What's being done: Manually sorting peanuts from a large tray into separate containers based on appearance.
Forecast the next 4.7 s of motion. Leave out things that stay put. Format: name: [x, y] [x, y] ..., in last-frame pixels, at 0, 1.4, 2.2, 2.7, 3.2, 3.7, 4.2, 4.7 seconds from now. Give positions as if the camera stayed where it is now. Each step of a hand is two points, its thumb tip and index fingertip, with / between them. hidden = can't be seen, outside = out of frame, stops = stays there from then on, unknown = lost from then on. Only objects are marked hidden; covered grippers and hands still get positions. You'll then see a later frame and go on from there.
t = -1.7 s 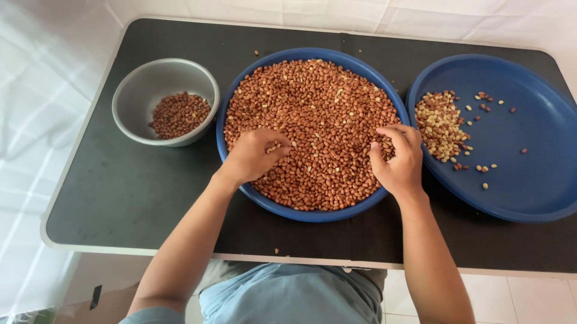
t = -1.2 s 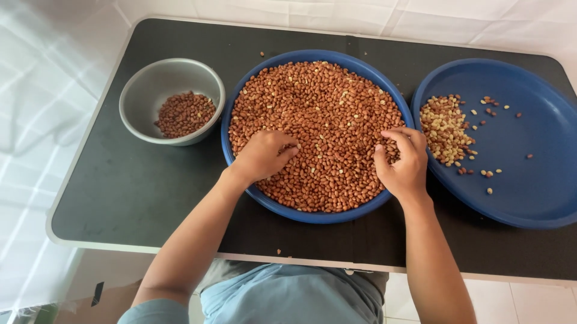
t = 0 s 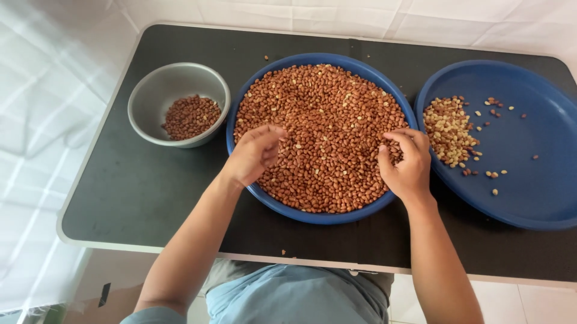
small handful of dark peanuts: hidden [318, 190] [281, 153] hidden hidden hidden hidden hidden
left hand: [279, 135]/[288, 136] [323, 195]/[326, 193] [273, 130]/[286, 142] [212, 82]/[199, 66] [261, 96]/[266, 111] [281, 95]/[290, 107] [327, 94]/[322, 104] [333, 58]/[330, 79]
right hand: [385, 145]/[386, 136] [386, 145]/[384, 137] [383, 146]/[385, 136] [383, 148]/[383, 138] [382, 145]/[381, 137] [381, 145]/[380, 137] [379, 133]/[381, 120] [350, 82]/[351, 89]

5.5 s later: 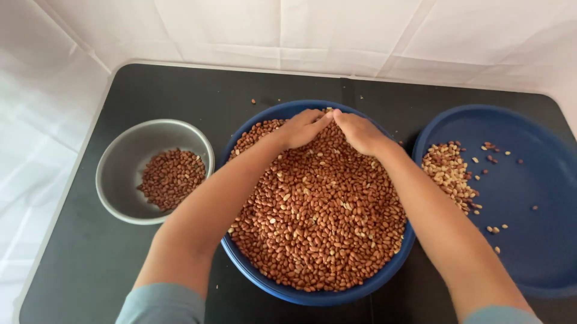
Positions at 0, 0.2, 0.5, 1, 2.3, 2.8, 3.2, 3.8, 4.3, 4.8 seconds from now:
heap of red-skinned peanuts: [316, 198] [314, 203] [313, 204] [317, 224] [315, 219] stops
small handful of blemished peanuts: hidden hidden hidden hidden hidden [381, 204] [368, 210] [349, 220] [333, 228] [371, 233]
left hand: [334, 113]/[327, 117] [334, 110]/[327, 124] [337, 146]/[336, 153] [300, 230]/[308, 200] [286, 230]/[284, 191] [282, 219]/[282, 190] [283, 219]/[285, 197] stops
right hand: [332, 107]/[329, 119] [327, 109]/[320, 127] [333, 134]/[323, 147] [347, 261]/[360, 193] [348, 216]/[346, 209] [387, 191]/[374, 180] [349, 248]/[341, 233] [347, 242]/[339, 229] [335, 229]/[330, 224] [358, 233]/[361, 225]

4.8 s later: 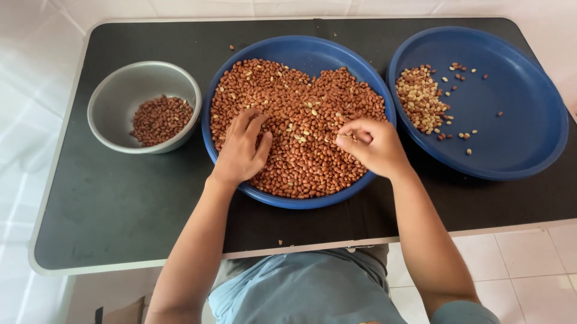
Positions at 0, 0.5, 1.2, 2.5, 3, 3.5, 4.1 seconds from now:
small handful of blemished peanuts: [351, 136] [376, 131] hidden hidden [365, 111] [364, 107] [363, 103]
left hand: [267, 131]/[268, 115] [267, 132]/[269, 117] [270, 133]/[269, 118] [276, 136]/[273, 128] [273, 132]/[267, 124] stops
right hand: [339, 138]/[341, 132] [377, 115]/[365, 109] [325, 173]/[316, 160] [312, 126]/[305, 123] [351, 112]/[352, 106] [323, 126]/[317, 116] [355, 108]/[352, 102]

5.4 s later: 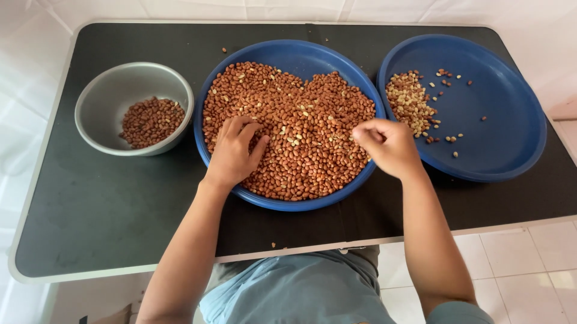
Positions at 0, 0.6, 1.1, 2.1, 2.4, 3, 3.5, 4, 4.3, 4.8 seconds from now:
heap of red-skinned peanuts: [288, 134] [288, 134] [288, 134] [293, 129] [293, 127] [300, 124] [296, 126] [294, 128] [294, 128] [285, 125]
left hand: [267, 135]/[260, 128] [267, 135]/[261, 129] [269, 136]/[261, 129] [341, 133]/[334, 99] [315, 133]/[309, 98] [262, 125]/[297, 103] [283, 162]/[254, 110] [338, 134]/[313, 95] [330, 159]/[332, 124] [251, 143]/[278, 102]
right hand: [356, 132]/[354, 131] [370, 131]/[364, 131] [443, 84]/[455, 65] [404, 123]/[409, 98] [402, 123]/[408, 98] [382, 128]/[399, 103] [375, 127]/[395, 103] [376, 127]/[394, 104] [377, 128]/[398, 105] [369, 135]/[362, 125]

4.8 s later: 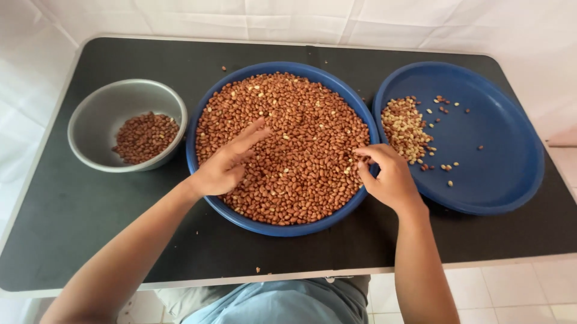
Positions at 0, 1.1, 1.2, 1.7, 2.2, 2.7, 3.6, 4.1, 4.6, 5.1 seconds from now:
small handful of blemished peanuts: hidden [348, 159] [349, 160] [350, 158] [347, 169] [345, 168] [353, 140] hidden hidden hidden
left hand: [239, 166]/[267, 127] [237, 157]/[232, 120] [238, 156]/[233, 120] [238, 156]/[232, 120] [238, 156]/[241, 128] [238, 157]/[242, 132] [239, 155]/[241, 131] [245, 156]/[248, 133] [325, 218]/[339, 192] [322, 165]/[326, 132]
right hand: [360, 162]/[353, 151] [354, 169]/[344, 156] [355, 168]/[342, 155] [350, 157]/[346, 153] [347, 172]/[354, 180] [347, 172]/[345, 172] [362, 128]/[346, 123] [471, 108]/[439, 96] [389, 150]/[398, 120] [387, 156]/[394, 133]

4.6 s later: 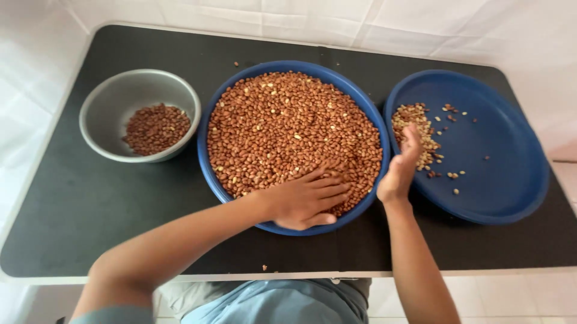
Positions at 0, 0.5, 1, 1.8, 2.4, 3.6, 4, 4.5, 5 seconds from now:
left hand: [335, 219]/[348, 194] [333, 167]/[337, 133] [296, 172]/[299, 141] [320, 166]/[322, 161] [306, 158]/[320, 140] [264, 160]/[265, 145] stops
right hand: [402, 155]/[410, 125] [399, 161]/[406, 138] [400, 159]/[405, 137] [395, 157]/[406, 138] [391, 156]/[408, 138] [313, 185]/[309, 174] [287, 192]/[284, 186] [291, 191]/[290, 191] [352, 142]/[326, 139]

